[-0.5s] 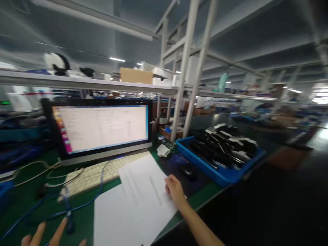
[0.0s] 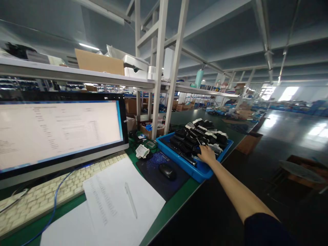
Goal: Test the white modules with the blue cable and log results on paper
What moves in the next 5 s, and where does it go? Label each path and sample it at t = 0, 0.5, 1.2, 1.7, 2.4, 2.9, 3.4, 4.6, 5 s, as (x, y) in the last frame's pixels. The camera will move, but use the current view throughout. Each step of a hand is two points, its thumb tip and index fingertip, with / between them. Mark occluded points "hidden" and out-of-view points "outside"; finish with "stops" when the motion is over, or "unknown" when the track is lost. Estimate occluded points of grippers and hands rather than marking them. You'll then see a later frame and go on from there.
white module with label: hidden (187, 140) outside outside outside outside outside stops
right hand: (199, 153)/(198, 147) (183, 143)/(186, 137) (44, 234)/(42, 234) outside/(53, 236) outside/(50, 242) outside/(50, 242) outside/(51, 242) outside/(52, 241) outside/(54, 238)

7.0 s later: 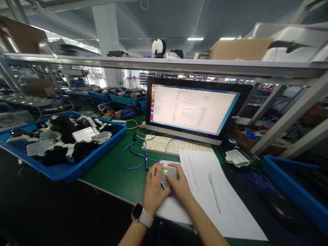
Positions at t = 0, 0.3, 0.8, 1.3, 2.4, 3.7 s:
blue cable: (135, 155) (135, 155) (135, 155) (136, 153) (141, 149) (139, 152)
left hand: (166, 182)/(162, 164) (166, 182)/(163, 164) (151, 169)/(148, 158) (149, 163)/(147, 161) (161, 169)/(162, 165) (160, 171)/(163, 166)
right hand: (167, 173)/(169, 167) (167, 173)/(169, 167) (174, 171)/(170, 164) (165, 186)/(169, 166) (235, 189)/(236, 174) (259, 198)/(256, 188)

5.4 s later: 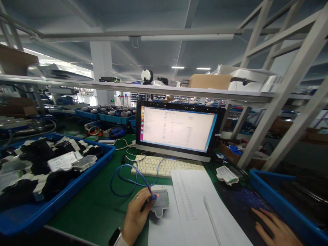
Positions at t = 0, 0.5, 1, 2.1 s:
white pen: (211, 219) (211, 219) (211, 219) (223, 207)
left hand: (152, 201)/(155, 196) (151, 200)/(155, 196) (152, 201)/(154, 195) (144, 192)/(141, 188)
right hand: (260, 226)/(251, 216) (259, 223)/(252, 211) (258, 224)/(252, 212) (205, 211)/(209, 213)

